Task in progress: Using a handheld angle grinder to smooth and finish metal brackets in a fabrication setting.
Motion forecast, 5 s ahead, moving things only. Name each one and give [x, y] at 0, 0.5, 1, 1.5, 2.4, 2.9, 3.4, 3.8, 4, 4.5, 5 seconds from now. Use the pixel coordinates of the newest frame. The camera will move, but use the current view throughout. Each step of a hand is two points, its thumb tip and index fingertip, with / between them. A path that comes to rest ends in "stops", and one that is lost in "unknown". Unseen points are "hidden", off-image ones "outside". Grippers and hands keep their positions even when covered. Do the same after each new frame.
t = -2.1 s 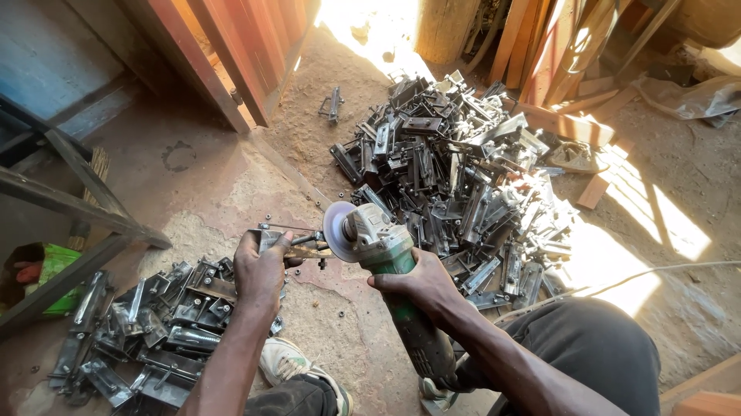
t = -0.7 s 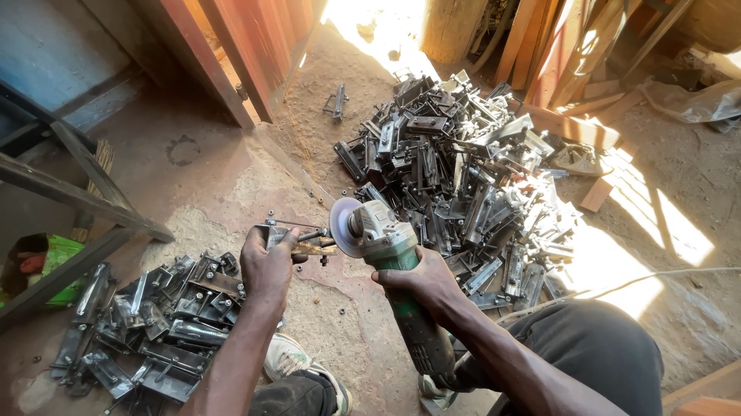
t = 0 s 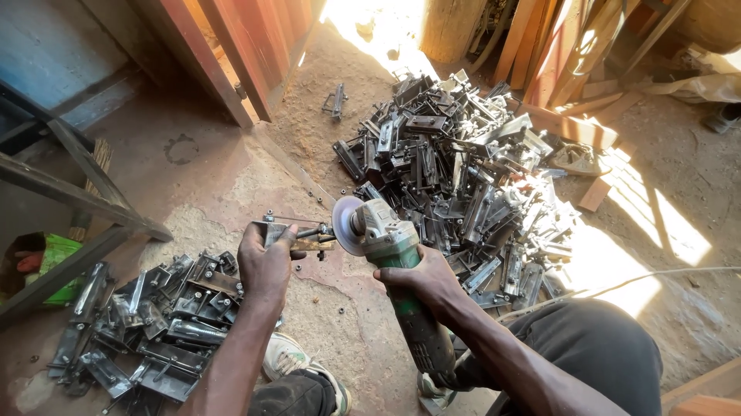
green angle grinder: [403, 280] [400, 280] [397, 274] [398, 277] [400, 271] [399, 270] [402, 268] [403, 269] [409, 259] [404, 267] [410, 259]
metal bracket with bolts: [296, 236] [293, 234] [292, 234] [289, 230] [280, 225] [289, 230] [291, 230] [280, 220] [276, 221] [287, 222] [291, 222]
left hand: [291, 229]/[282, 232] [289, 227]/[279, 231] [285, 226]/[275, 226] [283, 225]/[271, 222] [275, 219]/[261, 218] [287, 221]/[274, 221] [286, 225]/[273, 223] [261, 218]/[251, 216] [262, 217]/[247, 216] [277, 219]/[264, 217] [276, 220]/[263, 217]
right hand: [374, 274]/[389, 263] [374, 278]/[389, 266] [373, 278]/[388, 265] [374, 275]/[388, 264] [377, 272]/[392, 263] [374, 271]/[392, 260] [378, 269]/[393, 260] [378, 269]/[395, 259] [381, 259]/[399, 252] [379, 267]/[395, 258] [385, 260]/[401, 252]

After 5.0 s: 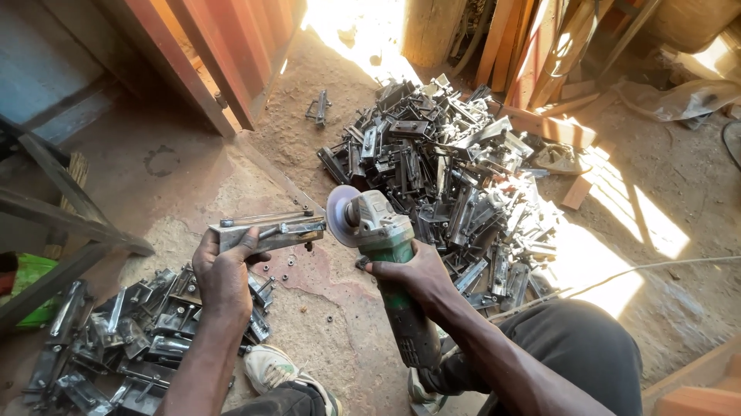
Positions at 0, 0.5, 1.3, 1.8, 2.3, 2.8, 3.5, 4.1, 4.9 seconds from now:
green angle grinder: [393, 266] [389, 269] [395, 268] [392, 269] [387, 273] [393, 272] [394, 268] [388, 273] [406, 257]
metal bracket with bolts: [271, 232] [268, 234] [274, 236] [277, 236] [272, 237] [277, 234] [285, 240] [278, 238] [266, 235]
left hand: [256, 230]/[242, 228] [252, 231]/[239, 228] [265, 234]/[251, 227] [266, 234]/[253, 228] [260, 231]/[248, 231] [249, 225]/[247, 233] [254, 228]/[255, 234] [251, 228]/[251, 238] [272, 254]/[261, 234]
right hand: [366, 268]/[384, 258] [367, 271]/[382, 261] [367, 267]/[385, 260] [367, 270]/[384, 263] [359, 274]/[378, 264] [362, 271]/[387, 261] [356, 276]/[382, 258] [355, 280]/[382, 263] [373, 256]/[396, 247]

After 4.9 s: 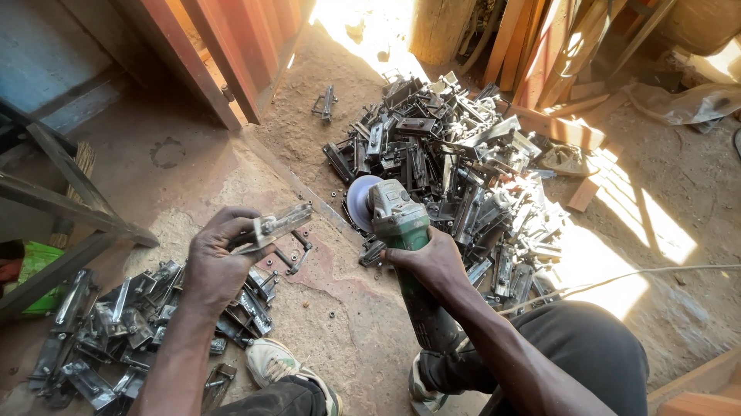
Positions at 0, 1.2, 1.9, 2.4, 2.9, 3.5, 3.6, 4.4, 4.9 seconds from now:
green angle grinder: [412, 254] [387, 273] [405, 256] [473, 186] [477, 181] [461, 194] [460, 193] [446, 200] [424, 222]
metal bracket with bolts: [272, 229] [292, 240] [260, 248] [194, 243] stops
metal bracket with bolts: hidden hidden hidden hidden hidden [400, 280] [399, 277] [375, 251] [308, 204]
left hand: [278, 248]/[268, 228] [301, 255]/[301, 231] [270, 265]/[268, 248] [369, 269]/[369, 248] [387, 265]/[382, 254] [382, 279]/[386, 270] [384, 277]/[389, 269] [380, 262]/[366, 261] [321, 235]/[311, 218]
right hand: [379, 252]/[402, 244] [354, 282]/[372, 264] [373, 262]/[391, 249] [447, 178]/[469, 175] [445, 171]/[469, 174] [433, 186]/[450, 185] [431, 184]/[450, 184] [417, 187]/[436, 185] [388, 226]/[410, 216]

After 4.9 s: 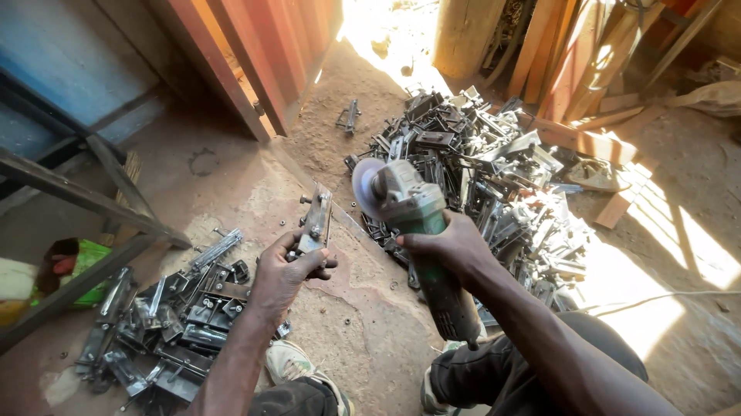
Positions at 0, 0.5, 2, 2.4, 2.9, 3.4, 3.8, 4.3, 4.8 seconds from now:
green angle grinder: [426, 243] [396, 271] [392, 279] [394, 278] [390, 277] [396, 274] [397, 272] [403, 269] [403, 265]
metal bracket with bolts: [316, 222] [307, 252] [304, 253] [307, 253] [306, 252] [309, 245] stops
left hand: [327, 252]/[318, 235] [314, 281]/[304, 255] [321, 280]/[311, 250] [322, 285]/[313, 253] [323, 278]/[314, 252] [319, 274]/[308, 247] [320, 280]/[312, 252] stops
right hand: [391, 245]/[413, 236] [365, 277]/[382, 263] [358, 282]/[377, 269] [361, 283]/[381, 270] [360, 284]/[378, 269] [366, 275]/[385, 264] [367, 275]/[387, 265] [372, 269]/[393, 263] [375, 266]/[396, 261]

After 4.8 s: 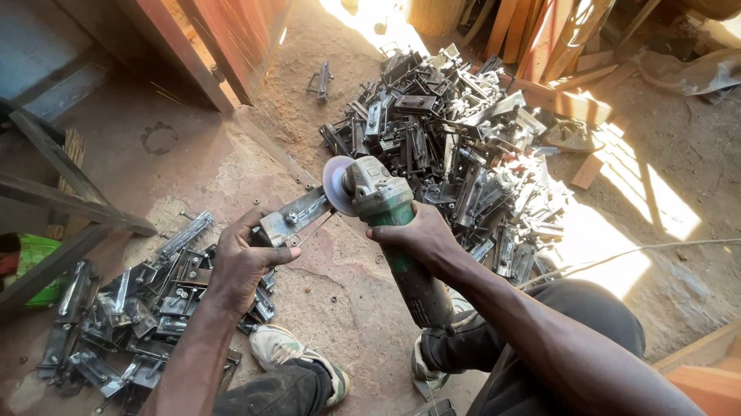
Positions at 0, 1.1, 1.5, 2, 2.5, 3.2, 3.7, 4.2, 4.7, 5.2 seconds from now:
green angle grinder: [395, 232] [392, 230] [393, 230] [398, 228] [397, 230] [396, 225] [391, 236] [388, 248] [384, 255] [376, 263]
metal bracket with bolts: [295, 216] [290, 214] [293, 214] [292, 213] [290, 215] [305, 222] [281, 206] [292, 243] [284, 229] [293, 235]
left hand: [303, 252]/[290, 223] [298, 251]/[282, 222] [302, 250]/[285, 220] [299, 247]/[284, 217] [297, 248]/[285, 219] [305, 258]/[293, 227] [278, 225]/[272, 210] [272, 210]/[280, 248] [253, 199]/[270, 224] [250, 207]/[289, 236]
right hand: [365, 235]/[387, 227] [362, 238]/[383, 227] [363, 233]/[385, 223] [366, 232]/[391, 222] [362, 236]/[387, 224] [363, 229]/[387, 219] [358, 242]/[384, 228] [355, 256]/[378, 242] [351, 263]/[372, 250] [346, 270]/[366, 256]

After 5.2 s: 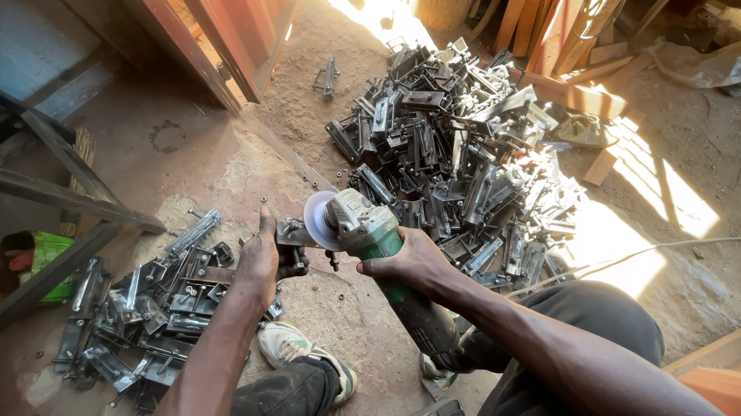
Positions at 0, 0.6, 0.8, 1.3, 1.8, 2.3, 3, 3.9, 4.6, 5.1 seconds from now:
green angle grinder: [384, 263] [386, 266] [387, 264] [385, 263] [381, 264] [386, 264] [385, 259] [396, 253] stops
metal bracket with bolts: [301, 235] [304, 235] [304, 234] [305, 235] [297, 229] [292, 221] [296, 222] [288, 232] [250, 217] [286, 247]
left hand: [258, 207]/[296, 235] [274, 209]/[293, 234] [271, 205]/[290, 233] [278, 207]/[293, 235] [273, 204]/[295, 230] [263, 202]/[285, 225] [264, 202]/[289, 228] [298, 232]/[287, 228] [242, 215]/[245, 212] [281, 252]/[289, 252]
right hand: [355, 270]/[375, 256] [356, 271]/[375, 258] [358, 266]/[377, 255] [356, 269]/[376, 255] [350, 269]/[369, 254] [356, 268]/[373, 254] [354, 262]/[372, 247] [365, 255]/[384, 246] stops

